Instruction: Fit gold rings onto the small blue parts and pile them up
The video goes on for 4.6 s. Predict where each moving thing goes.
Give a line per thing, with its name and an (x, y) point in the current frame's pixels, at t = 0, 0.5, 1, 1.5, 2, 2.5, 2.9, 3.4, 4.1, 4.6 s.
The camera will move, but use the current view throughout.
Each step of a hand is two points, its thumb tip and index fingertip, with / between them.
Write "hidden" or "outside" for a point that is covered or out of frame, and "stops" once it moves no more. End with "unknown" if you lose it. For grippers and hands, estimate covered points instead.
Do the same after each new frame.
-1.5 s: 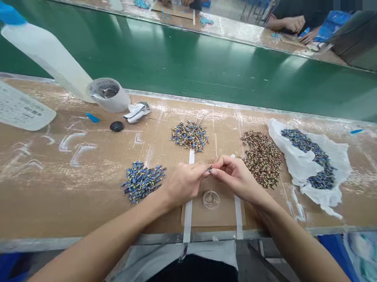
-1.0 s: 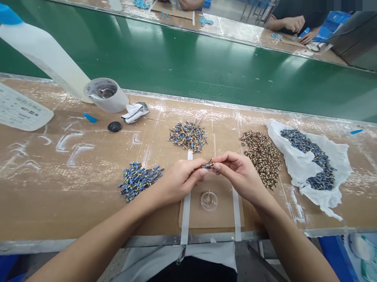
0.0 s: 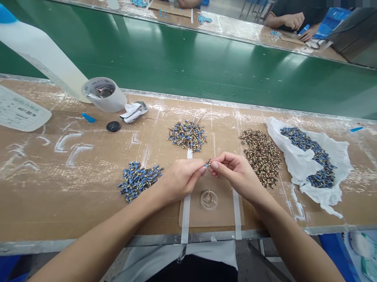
small blue part with gold ring: (207, 164) (206, 165) (205, 166) (207, 162) (186, 136) hidden hidden hidden hidden hidden
small blue part: hidden hidden hidden hidden hidden (160, 171) (164, 159) (201, 166) (204, 170) (208, 170)
wooden toothpick: (209, 196) (209, 196) (209, 196) (209, 196) (209, 196) (209, 196) (209, 196) (209, 197) (210, 197) (218, 186)
left hand: (205, 170)/(202, 178) (204, 169)/(202, 179) (202, 172)/(202, 179) (209, 165)/(203, 182) (189, 135)/(185, 144) (156, 169)/(151, 169) (161, 160)/(161, 162) (203, 168)/(205, 169) (205, 173)/(203, 176) (209, 173)/(204, 177)
right hand: (211, 165)/(212, 168) (208, 163)/(211, 170) (208, 166)/(215, 172) (211, 161)/(210, 165) (209, 164)/(209, 173) (209, 167)/(209, 174) (208, 181)/(214, 187) (211, 198)/(211, 198) (212, 198)/(214, 200) (222, 179)/(224, 181)

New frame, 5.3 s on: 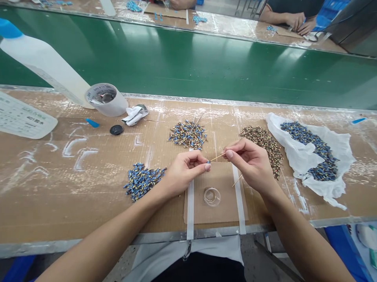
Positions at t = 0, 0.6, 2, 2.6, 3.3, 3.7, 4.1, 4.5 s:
small gold ring: hidden hidden hidden hidden hidden (237, 148) (214, 160) (212, 159)
wooden toothpick: (218, 157) (217, 160) (214, 165) (215, 195) (208, 193) stops
left hand: (212, 167)/(207, 169) (212, 168)/(208, 169) (211, 173)/(211, 172) (210, 171)/(212, 171) (212, 168)/(209, 168) (211, 169)/(211, 169) (209, 167)/(209, 167) (206, 163)/(209, 163)
right hand: (227, 153)/(229, 155) (225, 157)/(227, 159) (220, 169)/(221, 171) (222, 197)/(222, 200) (243, 151)/(239, 150) (241, 151)/(240, 152) (218, 162)/(214, 157) (214, 160)/(212, 159)

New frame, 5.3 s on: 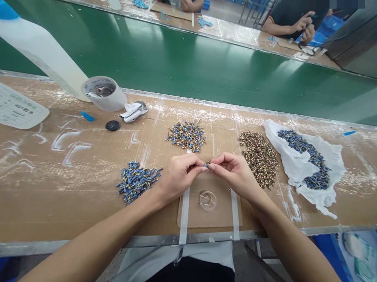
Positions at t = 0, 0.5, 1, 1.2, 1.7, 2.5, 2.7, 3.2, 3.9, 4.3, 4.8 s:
small blue part: (205, 165) (204, 170) (205, 166) (205, 165) (205, 166) (206, 173) (206, 171) (197, 155) hidden hidden hidden
small gold ring: (209, 163) (206, 167) (207, 163) (209, 162) (208, 162) (208, 170) (207, 169) (199, 153) hidden hidden hidden
left hand: (203, 167)/(204, 170) (201, 171)/(200, 176) (204, 169)/(205, 169) (205, 168)/(206, 173) (203, 169)/(200, 179) (201, 177)/(199, 180) (203, 174)/(199, 180) (198, 156)/(192, 169) (154, 170)/(149, 173) (153, 172)/(145, 173) (173, 162)/(166, 164)
right hand: (209, 168)/(211, 168) (208, 174)/(211, 174) (208, 168)/(211, 168) (210, 165)/(211, 164) (209, 165)/(208, 166) (207, 172)/(212, 177) (207, 171)/(211, 176) (212, 165)/(207, 164) (210, 169)/(205, 171) stops

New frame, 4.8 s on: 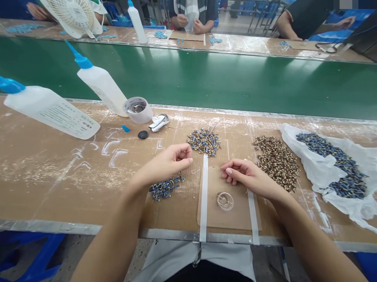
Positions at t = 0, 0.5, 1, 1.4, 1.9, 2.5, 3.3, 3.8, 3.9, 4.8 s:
small blue part: (191, 159) (210, 164) (214, 165) (212, 164) (212, 165) (208, 165) (216, 166) (220, 171) stops
wooden toothpick: (222, 198) (222, 198) (222, 197) (221, 196) (221, 197) (221, 196) (223, 197) (228, 195) (229, 194) (229, 170)
left hand: (193, 162)/(188, 164) (212, 165)/(211, 166) (217, 165)/(216, 168) (214, 165)/(213, 165) (214, 165)/(216, 168) (206, 167)/(205, 169) (216, 168)/(216, 170) (222, 174)/(222, 174) (223, 174)/(223, 174) (225, 177)/(227, 179)
right hand: (226, 170)/(221, 172) (227, 173)/(227, 179) (220, 200)/(218, 198) (225, 195)/(226, 194) (224, 202)/(227, 202) (223, 198)/(227, 199) (226, 198)/(231, 200) (230, 188)/(234, 191) (231, 185)/(235, 188) (234, 167)/(236, 170)

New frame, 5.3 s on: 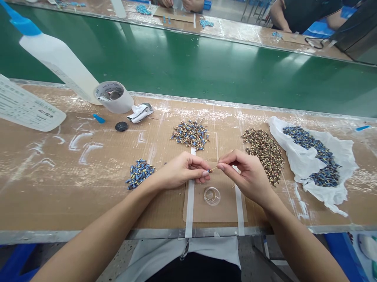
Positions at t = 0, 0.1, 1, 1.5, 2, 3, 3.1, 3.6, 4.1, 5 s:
small blue part: (210, 171) (210, 171) (208, 171) (209, 174) (208, 173) (208, 171) (208, 171) (207, 171) (207, 170) (204, 156)
small gold ring: hidden hidden hidden hidden hidden hidden (238, 142) (227, 134) (224, 135) (212, 149)
wooden toothpick: (214, 168) (214, 168) (220, 188) (213, 192) stops
left hand: (211, 174)/(214, 176) (211, 174)/(215, 176) (211, 175)/(213, 174) (209, 177)/(212, 176) (210, 176)/(212, 175) (211, 175)/(212, 174) (211, 175)/(212, 174) (211, 175)/(211, 174) (211, 175)/(211, 174) (202, 160)/(207, 158)
right hand: (219, 166)/(222, 169) (220, 166)/(222, 170) (228, 187)/(230, 190) (228, 172)/(224, 168) (257, 144)/(253, 142) (243, 145)/(241, 146) (241, 145)/(239, 145) (237, 137)/(231, 134) (228, 135)/(225, 137) (213, 152)/(212, 151)

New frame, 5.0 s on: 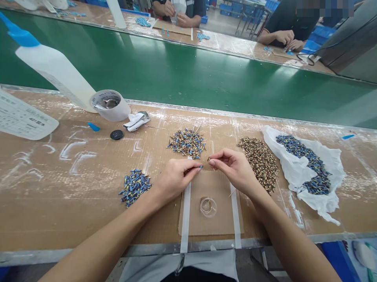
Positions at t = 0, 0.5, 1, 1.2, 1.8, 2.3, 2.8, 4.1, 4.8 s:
small blue part: (201, 166) (200, 167) (201, 168) (201, 168) (200, 172) (201, 177) (200, 172) (202, 174) (202, 170)
small gold ring: (209, 159) (203, 163) (203, 165) (203, 165) (201, 169) (202, 174) (203, 170) (204, 172) (203, 167)
left hand: (199, 170)/(204, 168) (199, 170)/(201, 173) (199, 171)/(201, 176) (199, 171)/(202, 176) (200, 175)/(196, 183) (199, 180)/(193, 187) (201, 176)/(201, 180) (200, 178)/(195, 185) (202, 175)/(199, 181)
right hand: (210, 162)/(210, 162) (205, 166)/(205, 166) (205, 168)/(204, 168) (205, 168)/(204, 168) (202, 173)/(205, 175) (203, 178)/(206, 180) (204, 172)/(207, 174) (204, 174)/(209, 178) (204, 168)/(207, 173)

